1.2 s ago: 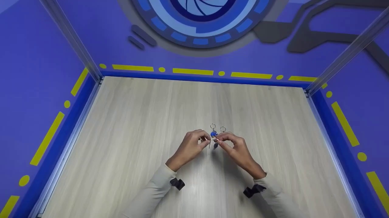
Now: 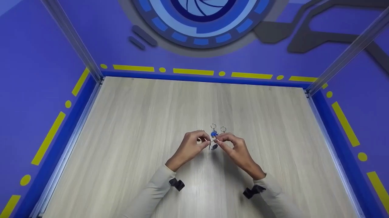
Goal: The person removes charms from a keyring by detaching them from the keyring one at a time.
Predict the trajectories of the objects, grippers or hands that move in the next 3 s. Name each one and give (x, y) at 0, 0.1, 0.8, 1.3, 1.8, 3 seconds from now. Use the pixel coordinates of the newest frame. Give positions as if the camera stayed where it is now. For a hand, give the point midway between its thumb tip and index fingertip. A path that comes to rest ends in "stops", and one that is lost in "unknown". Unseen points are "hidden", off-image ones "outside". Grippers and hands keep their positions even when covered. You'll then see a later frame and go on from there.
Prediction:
metal keyring with key: (210, 145) (210, 145) (211, 145) (210, 144) (211, 145) (191, 146)
dark blue charm with ring: (215, 147) (214, 146) (215, 146) (215, 146) (215, 147) (235, 150)
left hand: (212, 144) (213, 144) (212, 142) (213, 142) (214, 142) (193, 143)
right hand: (219, 145) (219, 145) (221, 144) (221, 144) (220, 145) (240, 148)

